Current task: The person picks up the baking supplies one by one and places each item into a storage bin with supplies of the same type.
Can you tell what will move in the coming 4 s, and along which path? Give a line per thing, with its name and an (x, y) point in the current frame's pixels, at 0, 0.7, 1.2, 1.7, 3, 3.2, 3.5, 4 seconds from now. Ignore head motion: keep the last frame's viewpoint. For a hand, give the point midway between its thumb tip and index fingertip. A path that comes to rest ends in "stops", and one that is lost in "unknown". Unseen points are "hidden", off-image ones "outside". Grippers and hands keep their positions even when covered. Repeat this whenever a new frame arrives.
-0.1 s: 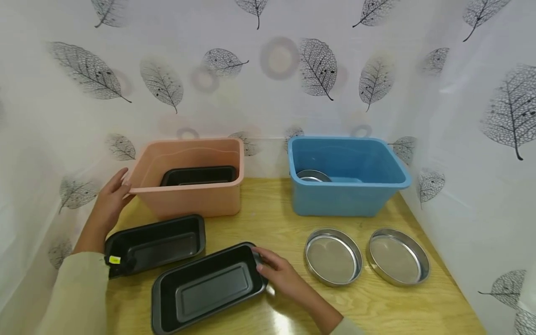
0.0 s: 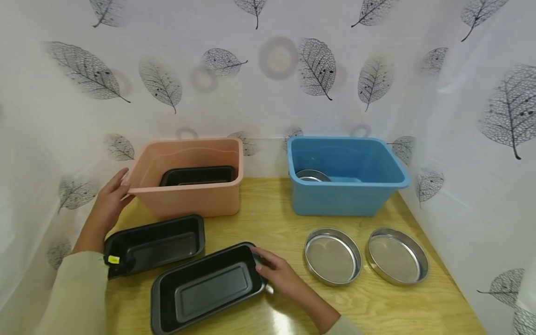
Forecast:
black rectangular loaf pan: (209, 287) (209, 287) (209, 287) (214, 284) (227, 221) (229, 211) (226, 193) (206, 164)
right hand: (252, 257) (251, 258) (251, 257) (257, 256) (275, 202) (276, 192) (273, 178) (252, 152)

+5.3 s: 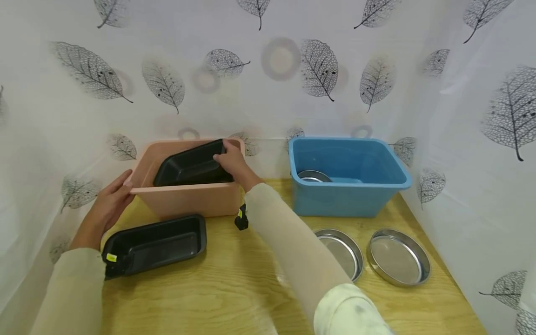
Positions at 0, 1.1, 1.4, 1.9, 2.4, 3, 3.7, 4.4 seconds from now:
black rectangular loaf pan: (194, 167) (194, 170) (194, 170) (192, 174) (197, 178) stops
right hand: (217, 146) (213, 154) (216, 153) (216, 152) (211, 147) (209, 145) (213, 186) (204, 228)

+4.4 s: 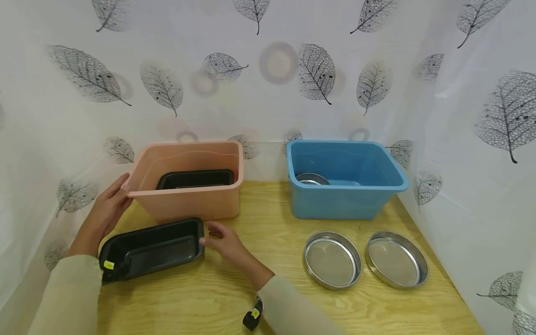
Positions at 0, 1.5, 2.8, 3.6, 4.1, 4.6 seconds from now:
black rectangular loaf pan: (152, 249) (158, 248) (188, 239) (187, 223) (180, 197) (180, 174)
right hand: (202, 231) (199, 230) (229, 226) (237, 207) (232, 183) (225, 161)

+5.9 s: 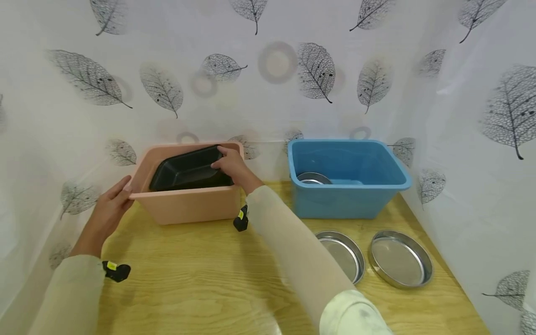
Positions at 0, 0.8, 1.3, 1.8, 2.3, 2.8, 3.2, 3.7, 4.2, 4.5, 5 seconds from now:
black rectangular loaf pan: (189, 170) (192, 174) (197, 181) stops
left hand: (127, 182) (127, 181) (126, 181) (126, 181) (127, 181) (126, 181) (126, 181) (125, 180) (160, 187) (226, 205) (279, 228)
right hand: (214, 154) (212, 157) (212, 156) (207, 154) (219, 156) (245, 164) (290, 162) (376, 160) (409, 167) (408, 174) (405, 175)

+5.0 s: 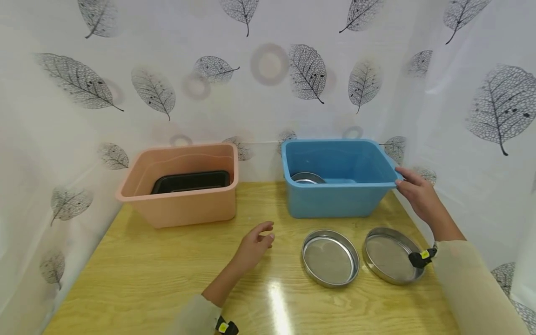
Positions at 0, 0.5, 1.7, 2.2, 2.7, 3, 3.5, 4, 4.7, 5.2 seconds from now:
round steel sieve: (331, 258) (331, 258) (329, 253) (329, 239) (328, 207) (325, 181) (319, 150) (325, 158) (326, 167) (319, 168)
left hand: (274, 228) (303, 243) (309, 242) (305, 229) (301, 198) (298, 172) (297, 144) (310, 149) (319, 160) (316, 161)

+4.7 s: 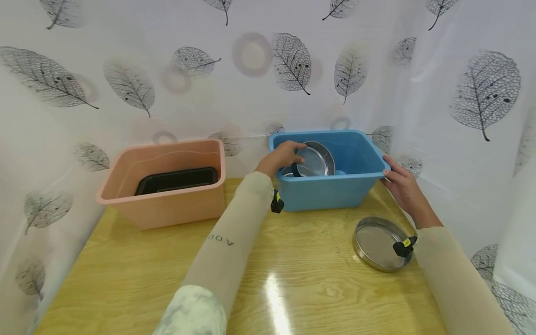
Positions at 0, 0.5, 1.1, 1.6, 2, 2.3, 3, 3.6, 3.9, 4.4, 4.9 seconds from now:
round steel sieve: (312, 161) (305, 162) (296, 167) (300, 169) stops
left hand: (306, 153) (304, 155) (304, 152) (307, 144) (315, 155) (322, 169) (345, 225) (364, 232) (368, 233) (369, 234) (363, 230)

